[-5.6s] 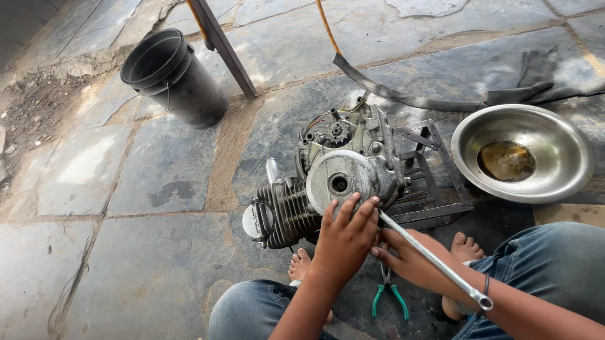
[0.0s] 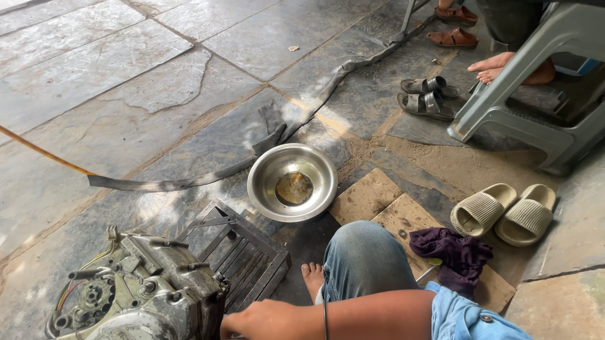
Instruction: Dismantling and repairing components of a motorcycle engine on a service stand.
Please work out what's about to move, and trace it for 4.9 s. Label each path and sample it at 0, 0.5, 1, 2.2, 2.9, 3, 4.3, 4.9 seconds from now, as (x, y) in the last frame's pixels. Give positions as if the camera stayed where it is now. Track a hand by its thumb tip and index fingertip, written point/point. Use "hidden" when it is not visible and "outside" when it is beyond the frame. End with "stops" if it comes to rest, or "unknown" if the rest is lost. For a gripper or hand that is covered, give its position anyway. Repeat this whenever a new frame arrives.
silver double-ended ring spanner: hidden hidden outside outside outside outside (233, 329) (243, 323)
right hand: outside/(225, 336) outside outside/(205, 335) (226, 339)/outside outside outside outside/(213, 324) outside/(229, 322)

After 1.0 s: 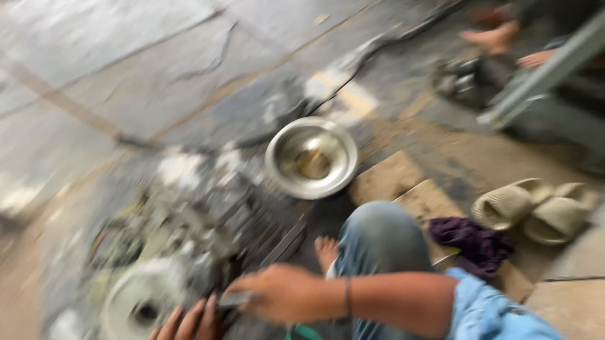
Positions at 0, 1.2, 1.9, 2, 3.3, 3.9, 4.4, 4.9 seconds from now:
silver double-ended ring spanner: (236, 298) (275, 317) outside outside (254, 290) (263, 286) (300, 280) (282, 291)
left hand: (215, 315)/(211, 303) (221, 316)/(186, 297) (220, 312)/(187, 295) (219, 313)/(186, 294) (217, 322)/(185, 296) (226, 324)/(193, 296) (239, 310)/(234, 286) (242, 304)/(229, 298)
right hand: (245, 309)/(227, 293) (247, 299)/(238, 302) (234, 316)/(228, 314) (240, 319)/(229, 313) (248, 312)/(235, 284) (254, 319)/(250, 283) (262, 327)/(256, 284) (294, 320)/(266, 282)

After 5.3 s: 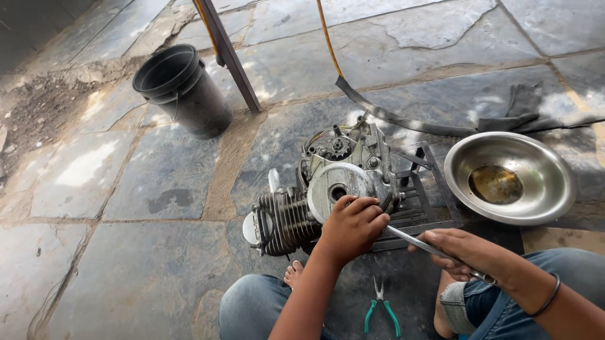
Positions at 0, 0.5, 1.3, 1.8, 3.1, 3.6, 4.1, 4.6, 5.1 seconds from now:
silver double-ended ring spanner: (435, 251) (377, 276) (401, 243) (401, 243) (416, 237) (411, 232) (415, 229) (423, 235) (423, 242)
left hand: (380, 225)/(385, 220) (395, 233)/(385, 225) (349, 227)/(350, 182) (363, 222)/(345, 170) (359, 229)/(350, 170) (367, 223)/(352, 168) (367, 218)/(353, 169) (367, 213)/(351, 169) (356, 203)/(347, 172)

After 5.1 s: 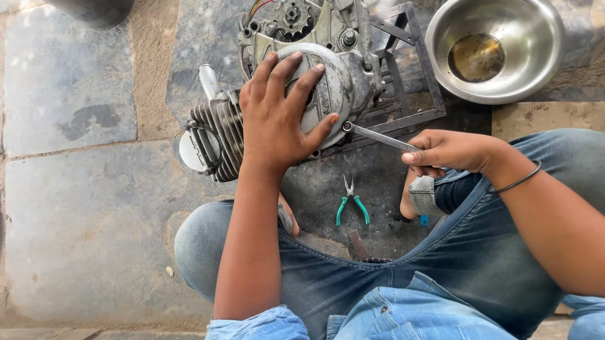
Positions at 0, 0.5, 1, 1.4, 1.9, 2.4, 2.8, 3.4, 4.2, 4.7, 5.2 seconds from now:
silver double-ended ring spanner: (414, 150) (406, 154) (402, 159) (402, 145) (406, 140) (400, 136) (402, 132) (409, 130) (364, 193) (287, 212) (282, 216)
left hand: (334, 114)/(318, 68) (337, 117)/(316, 70) (334, 120)/(316, 75) (334, 118)/(316, 72) (338, 115)/(319, 68) (340, 118)/(318, 69) (342, 121)/(317, 70) (303, 116)/(268, 72) (219, 124)/(205, 96) (182, 105)/(196, 95) (169, 109)/(194, 91)
right hand: (404, 159)/(420, 173) (403, 159)/(422, 173) (380, 165)/(392, 162) (382, 150)/(388, 132) (381, 143)/(397, 133) (371, 153)/(400, 137) (377, 140)/(401, 130) (387, 140)/(406, 127) (366, 181)/(357, 172) (290, 202)/(282, 191) (283, 203)/(277, 194)

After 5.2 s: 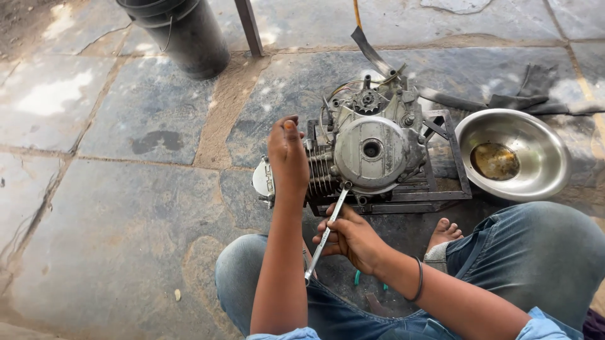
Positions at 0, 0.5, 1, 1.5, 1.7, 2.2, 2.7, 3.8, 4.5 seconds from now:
silver double-ended ring spanner: (327, 232) (344, 241) (359, 237) (378, 225) (375, 237) (352, 223) (347, 224) (328, 220) (339, 223)
left hand: (288, 123)/(296, 119) (309, 104)/(319, 100) (342, 106)/(340, 116) (339, 114)/(340, 118) (360, 127)/(345, 118) (342, 155)/(329, 145) (333, 177)/(318, 158) (311, 239)/(303, 237) (308, 238)/(307, 234)
right hand: (332, 222)/(327, 213) (345, 223)/(336, 230) (364, 244)/(369, 261) (393, 221)/(377, 231) (378, 225)/(365, 232) (355, 221)/(343, 233) (339, 216)/(321, 220) (328, 214)/(314, 234) (335, 259)/(337, 239)

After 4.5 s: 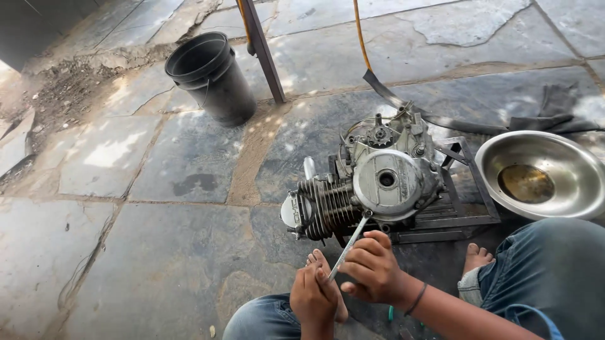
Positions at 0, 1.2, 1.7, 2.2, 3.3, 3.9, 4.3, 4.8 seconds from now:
silver double-ended ring spanner: (345, 252) (379, 248) (409, 232) (482, 182) (462, 163) (456, 137) (458, 148) (458, 149)
right hand: (340, 288)/(342, 267) (386, 255)/(385, 254) (423, 229)/(412, 229) (457, 172)/(454, 168) (448, 172)/(421, 154) (426, 154)/(438, 145) (425, 156)/(441, 156) (421, 159)/(440, 155)

